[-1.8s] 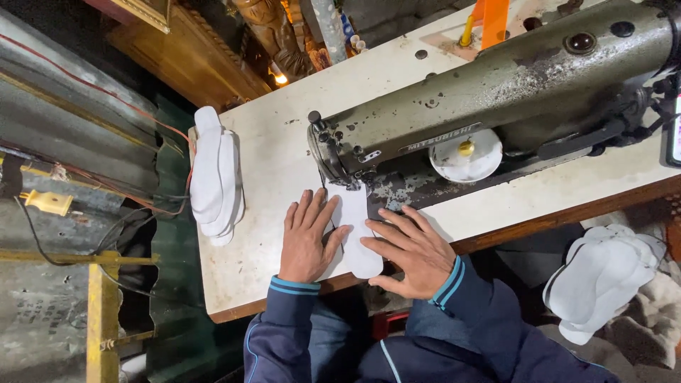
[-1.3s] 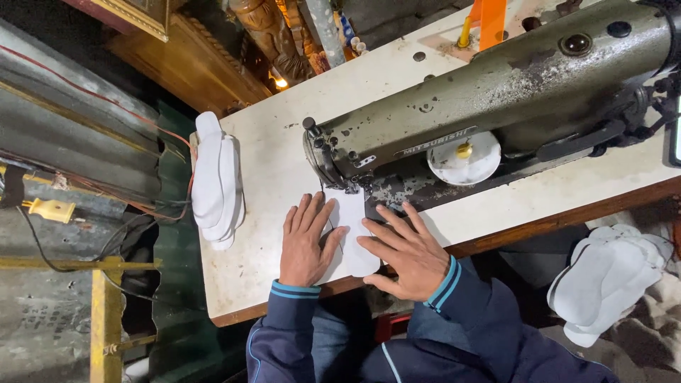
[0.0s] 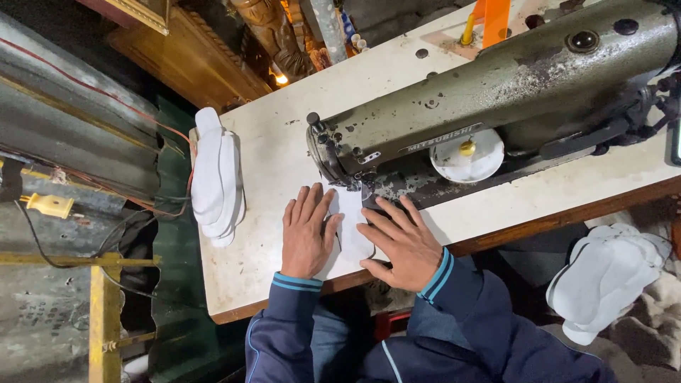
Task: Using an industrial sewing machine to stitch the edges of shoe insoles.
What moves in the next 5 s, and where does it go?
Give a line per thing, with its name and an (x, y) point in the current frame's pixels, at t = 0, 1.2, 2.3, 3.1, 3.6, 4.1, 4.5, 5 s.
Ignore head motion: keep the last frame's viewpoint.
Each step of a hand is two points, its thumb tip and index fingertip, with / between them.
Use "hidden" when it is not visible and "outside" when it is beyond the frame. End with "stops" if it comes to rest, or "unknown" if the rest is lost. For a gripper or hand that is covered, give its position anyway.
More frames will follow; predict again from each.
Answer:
white shoe insole: (348, 210) (349, 200) (349, 195) (350, 192) (348, 189) (349, 177) (348, 172) (348, 162)
left hand: (340, 215)/(332, 192) (346, 217)/(333, 191) (351, 221)/(335, 190) (349, 217)/(334, 189) (352, 219)/(334, 188) (342, 218)/(331, 186) (341, 215)/(332, 188) (348, 209)/(338, 175)
right hand: (360, 263)/(359, 230) (362, 246)/(363, 224) (371, 229)/(374, 208) (370, 233)/(372, 209) (370, 233)/(369, 210) (371, 231)/(368, 206) stops

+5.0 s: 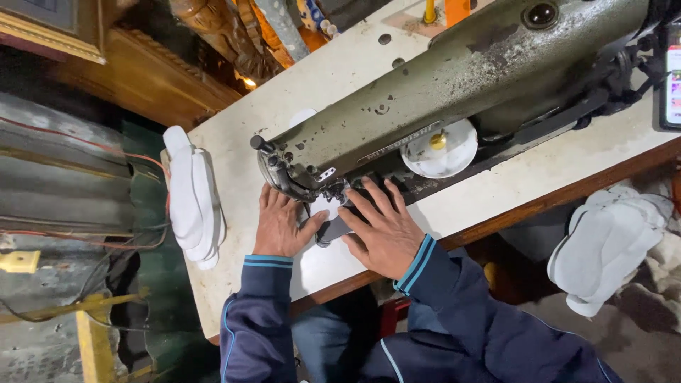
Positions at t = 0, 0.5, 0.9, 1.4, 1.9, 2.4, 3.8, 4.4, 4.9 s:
white shoe insole: (317, 170) (313, 167) (303, 169) (284, 193) (282, 217) (284, 234) (319, 253) (326, 251) (331, 248)
left hand: (326, 218)/(312, 183) (326, 212)/(307, 177) (304, 201)/(299, 182) (305, 216)/(294, 201) (311, 235)/(294, 220) (314, 250)/(295, 233) (328, 312)/(316, 292) (341, 311)/(322, 286) (348, 307)/(332, 281)

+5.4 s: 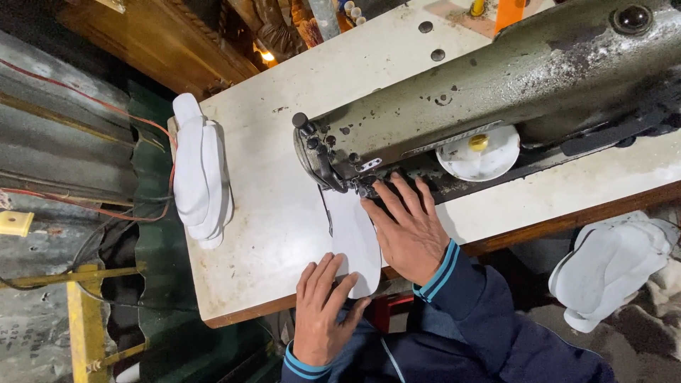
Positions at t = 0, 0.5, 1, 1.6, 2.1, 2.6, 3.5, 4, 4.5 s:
white shoe insole: (351, 236) (351, 232) (349, 227) (347, 224) (346, 220) (345, 216) (346, 208) (344, 202) (341, 196)
left hand: (367, 297)/(357, 274) (365, 294)/(356, 268) (358, 289)/(350, 262) (356, 284)/(348, 257) (356, 279)/(347, 253) (355, 274)/(346, 248) (355, 263)/(345, 240) (351, 259)/(343, 235) (346, 254)/(339, 232)

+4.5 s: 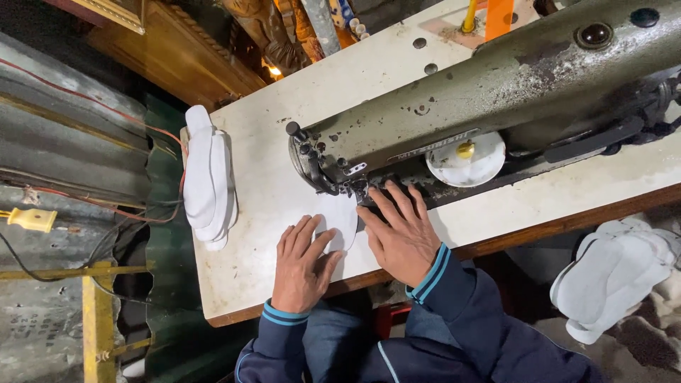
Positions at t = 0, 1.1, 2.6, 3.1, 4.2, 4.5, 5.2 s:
white shoe insole: (335, 199) (331, 192) (317, 182) (315, 181) (313, 177) (312, 176) (306, 175)
left hand: (339, 254)/(333, 233) (317, 221)/(322, 205) (316, 200)/(318, 175) (316, 201)/(315, 175) (318, 199)/(308, 170) (321, 200)/(311, 172) (319, 198)/(306, 172)

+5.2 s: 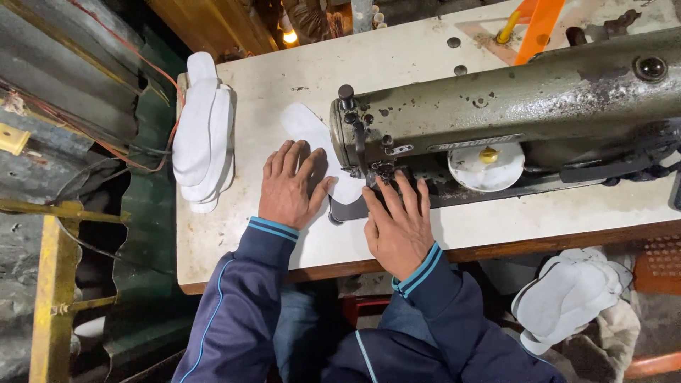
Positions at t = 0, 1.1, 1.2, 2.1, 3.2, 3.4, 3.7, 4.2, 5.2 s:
white shoe insole: (323, 153) (318, 152) (317, 153) (307, 163) (313, 189) (315, 192) (319, 202) (322, 214) (341, 225)
left hand: (331, 180)/(320, 150) (329, 178)/(319, 151) (330, 179)/(317, 152) (325, 176)/(307, 158) (315, 212)/(299, 196) (315, 220)/(298, 200) (303, 239)/(289, 227) (310, 264)/(299, 253) (349, 295)/(334, 270)

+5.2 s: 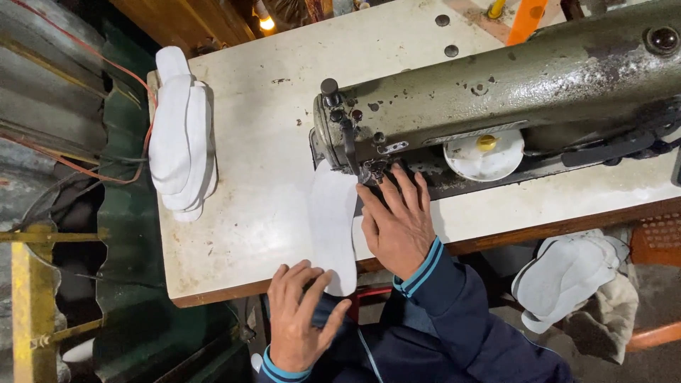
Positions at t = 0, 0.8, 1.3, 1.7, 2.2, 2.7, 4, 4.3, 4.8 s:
white shoe insole: (333, 227) (337, 221) (340, 218) (342, 216) (342, 212) (343, 206) (347, 199) (347, 197) (346, 192)
left hand: (347, 300)/(330, 274) (351, 290)/(338, 262) (357, 286)/(344, 257) (359, 285)/(346, 255) (358, 281)/(345, 249) (364, 276)/(350, 244) (373, 261)/(359, 234) (373, 257)/(360, 232) (373, 252)/(352, 216)

